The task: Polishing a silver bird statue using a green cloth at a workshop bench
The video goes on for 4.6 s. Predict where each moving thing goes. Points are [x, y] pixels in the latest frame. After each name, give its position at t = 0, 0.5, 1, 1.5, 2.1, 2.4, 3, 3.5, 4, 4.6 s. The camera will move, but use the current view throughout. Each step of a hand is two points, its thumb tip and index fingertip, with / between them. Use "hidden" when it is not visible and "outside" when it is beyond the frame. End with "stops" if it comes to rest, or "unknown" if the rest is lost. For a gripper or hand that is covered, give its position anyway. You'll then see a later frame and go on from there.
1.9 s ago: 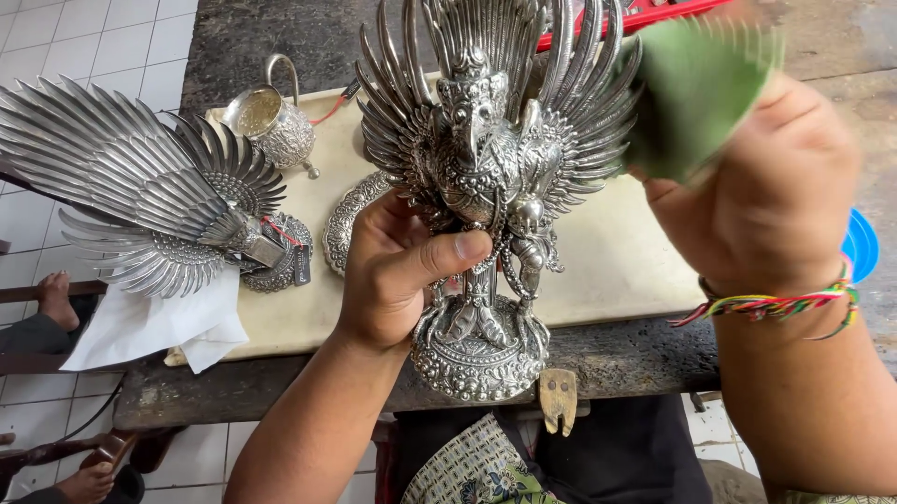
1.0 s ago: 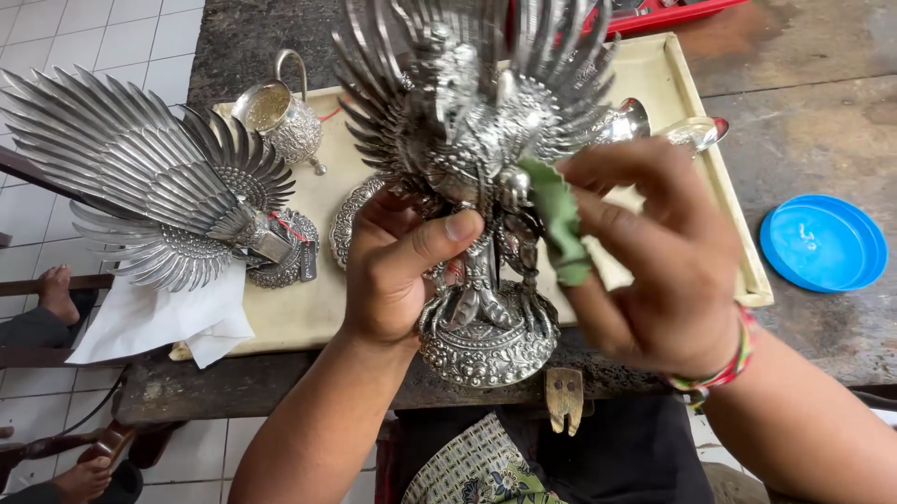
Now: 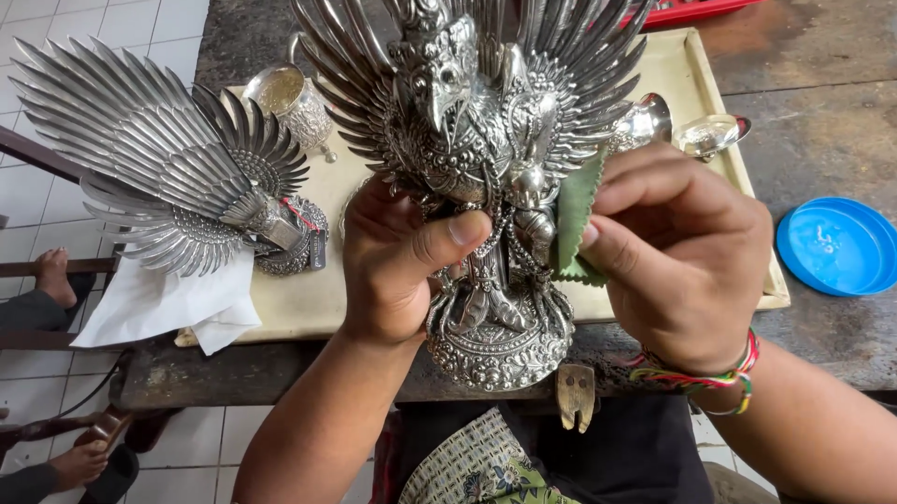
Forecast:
silver winged bird statue: [476, 161] [502, 176] [501, 177] [508, 184] [509, 186] [510, 190] [509, 168] [508, 173] [511, 189] [509, 178]
green polishing cloth: [577, 217] [593, 268] [587, 263] [592, 277] [589, 280] [594, 282] [586, 259] [582, 271] [587, 297] [581, 267]
left hand: [480, 223]/[473, 212] [498, 234]/[486, 215] [492, 237]/[488, 217] [503, 249]/[493, 200] [491, 248]/[485, 195] [501, 254]/[487, 203] [494, 218]/[495, 160] [486, 220]/[494, 159] [485, 238]/[503, 169] [497, 227]/[498, 182]
right hand: [583, 227]/[603, 203] [580, 225]/[571, 233] [584, 239]/[577, 231] [586, 254]/[559, 228] [589, 271]/[578, 234] [589, 255]/[560, 245] [576, 214]/[564, 234] [589, 248]/[569, 251] [591, 274]/[556, 258] [580, 235]/[551, 231]

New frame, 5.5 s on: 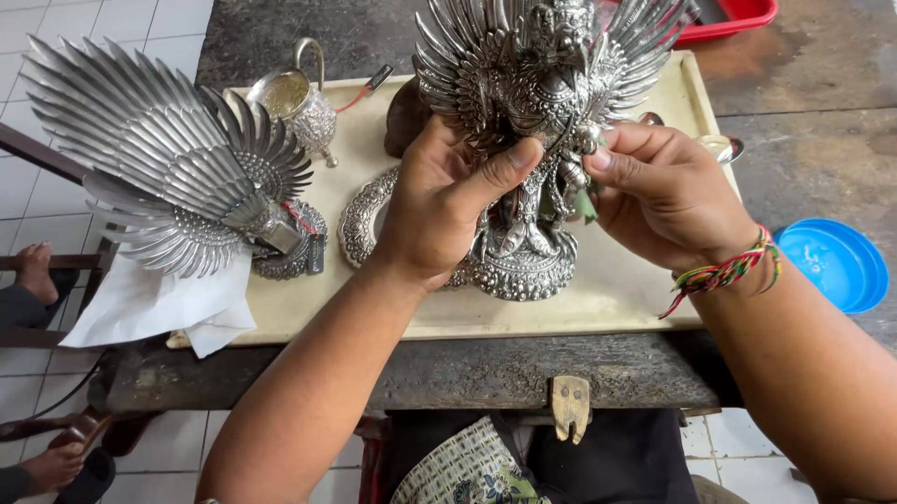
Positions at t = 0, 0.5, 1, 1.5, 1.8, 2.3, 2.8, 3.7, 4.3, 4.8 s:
silver winged bird statue: [535, 119] [510, 133] [510, 136] [507, 135] [517, 134] [532, 142] [537, 147] [550, 144] stops
green polishing cloth: [580, 200] [588, 168] [576, 173] [564, 182] [581, 182] [583, 212] [592, 216] [607, 233] [604, 229] [804, 135]
left hand: [529, 152]/[522, 114] [502, 160]/[496, 123] [500, 171]/[491, 144] [507, 168]/[501, 147] [516, 171]/[510, 142] [519, 180]/[511, 147] [522, 185]/[517, 145] [531, 192]/[515, 202] [519, 192]/[514, 187] [547, 205]/[539, 161]
right hand: [588, 166]/[581, 160] [615, 144]/[593, 158] [554, 225]/[577, 207] [553, 209]/[576, 184] [571, 199]/[581, 197] [581, 201]/[572, 182] [585, 210]/[567, 181] [592, 227]/[579, 220] [604, 222]/[598, 222] [837, 179]/[824, 110]

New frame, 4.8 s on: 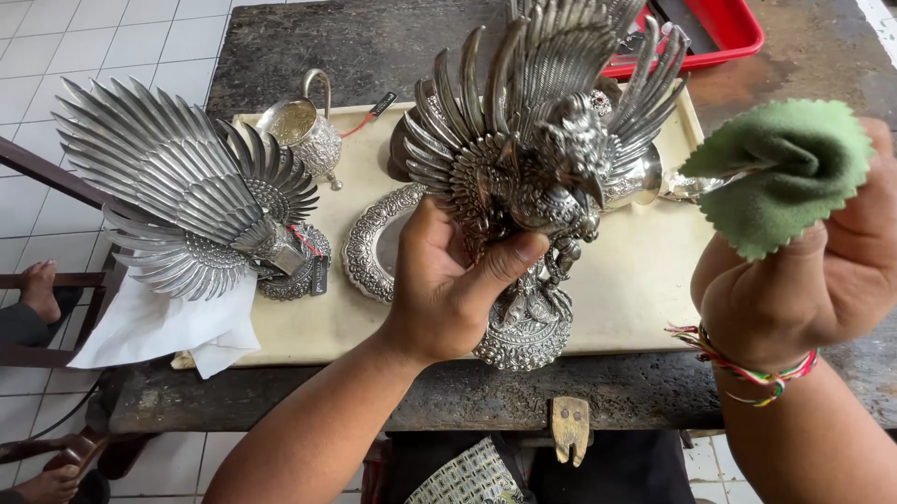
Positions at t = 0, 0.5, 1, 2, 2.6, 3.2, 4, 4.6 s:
silver winged bird statue: [542, 182] [532, 191] [550, 207] [531, 195] [525, 181] [530, 186] [518, 190] [530, 190]
green polishing cloth: [779, 174] [599, 170] [619, 220] [602, 173] [597, 157] [603, 156] [589, 171] [602, 169]
left hand: [539, 238]/[531, 196] [560, 260]/[555, 213] [570, 272]/[514, 219] [568, 262]/[549, 224] [552, 238]/[522, 201] [558, 245]/[518, 203] stops
right hand: [811, 217]/[798, 149] [582, 198]/[618, 133] [661, 208]/[698, 175] [587, 223]/[641, 184] [599, 189]/[636, 195] [598, 183]/[645, 197] [613, 203]/[630, 194] [607, 197]/[657, 199]

